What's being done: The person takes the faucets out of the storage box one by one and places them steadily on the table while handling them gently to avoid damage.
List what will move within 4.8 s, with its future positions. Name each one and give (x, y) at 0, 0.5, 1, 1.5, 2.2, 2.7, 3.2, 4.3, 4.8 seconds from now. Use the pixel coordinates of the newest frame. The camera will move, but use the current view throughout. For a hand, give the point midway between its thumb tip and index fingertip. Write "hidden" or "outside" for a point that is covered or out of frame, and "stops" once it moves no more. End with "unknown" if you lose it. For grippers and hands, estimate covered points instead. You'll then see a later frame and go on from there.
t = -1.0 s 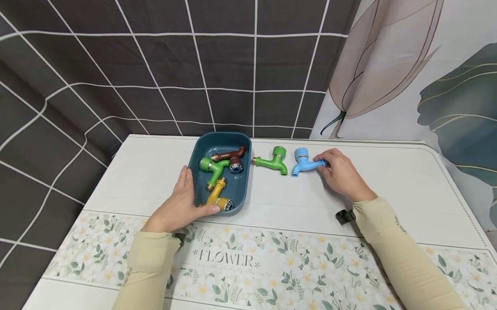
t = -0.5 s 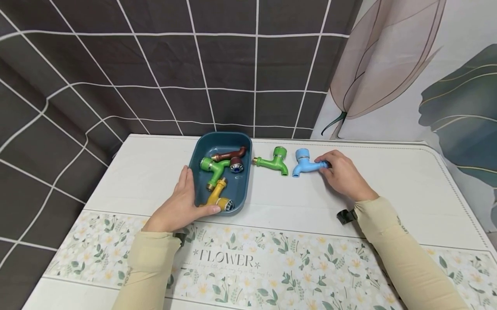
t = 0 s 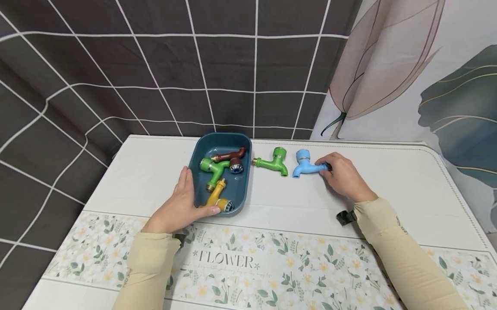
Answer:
right hand: (324, 168) (324, 169) (324, 168) (323, 164) (310, 162) (295, 162) (283, 163) (256, 168) (249, 167)

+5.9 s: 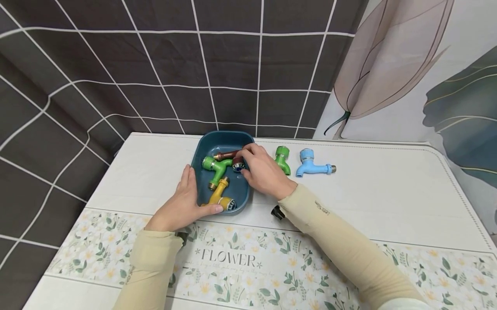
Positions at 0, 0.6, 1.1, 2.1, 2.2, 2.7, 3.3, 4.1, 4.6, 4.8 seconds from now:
right hand: (242, 164) (232, 163) stops

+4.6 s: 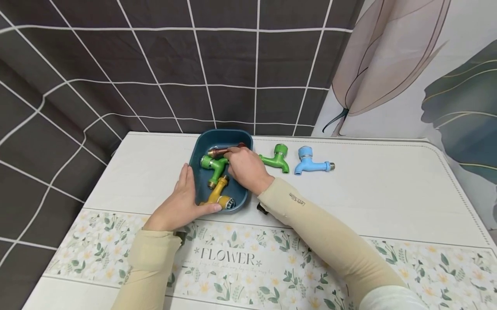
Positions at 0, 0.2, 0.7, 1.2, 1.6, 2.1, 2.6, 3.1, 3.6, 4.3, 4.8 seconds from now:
dark brown faucet: (228, 150) (228, 149) (228, 147) (235, 144) (244, 144) (259, 146) (275, 154) (288, 158) (297, 163) (308, 171) (313, 178)
right hand: (231, 160) (232, 160) (231, 157) (239, 155) (249, 156) (263, 159) (279, 168) (293, 172) (301, 178) (313, 187) (318, 194)

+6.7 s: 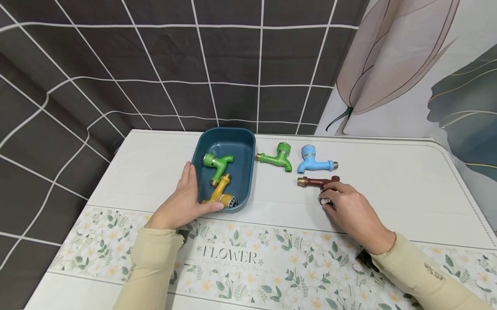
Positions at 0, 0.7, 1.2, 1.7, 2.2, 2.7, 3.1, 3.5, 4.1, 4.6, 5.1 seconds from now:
right hand: (327, 202) (327, 203) (326, 200) (320, 196) (311, 193) (296, 188) (279, 184) (264, 181) (242, 184) (229, 192) (224, 197)

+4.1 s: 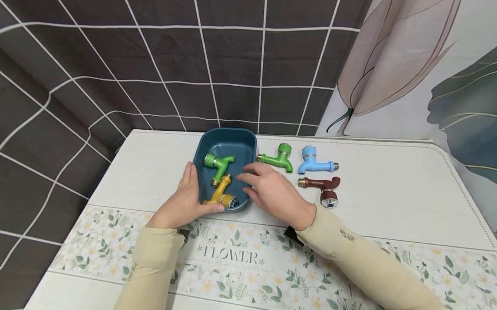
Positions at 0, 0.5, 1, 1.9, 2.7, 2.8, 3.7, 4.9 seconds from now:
right hand: (243, 184) (230, 192) (226, 197) (225, 206) (223, 211) (224, 211) (221, 207) (227, 199)

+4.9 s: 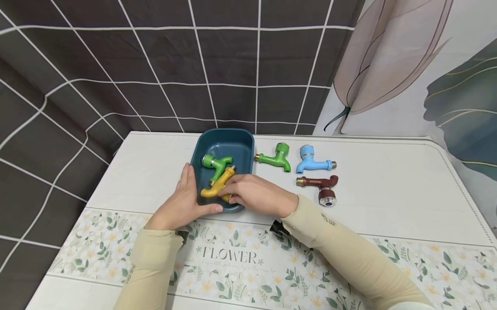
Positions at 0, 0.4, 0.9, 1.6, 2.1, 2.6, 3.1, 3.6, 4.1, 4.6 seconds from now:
yellow faucet: (220, 184) (223, 179) (228, 173) (242, 167) (253, 165) (262, 166) (266, 170) (270, 171) (272, 175) (270, 180)
right hand: (225, 199) (228, 194) (233, 190) (244, 183) (255, 180) (262, 182) (266, 184) (271, 184) (271, 186) (269, 189)

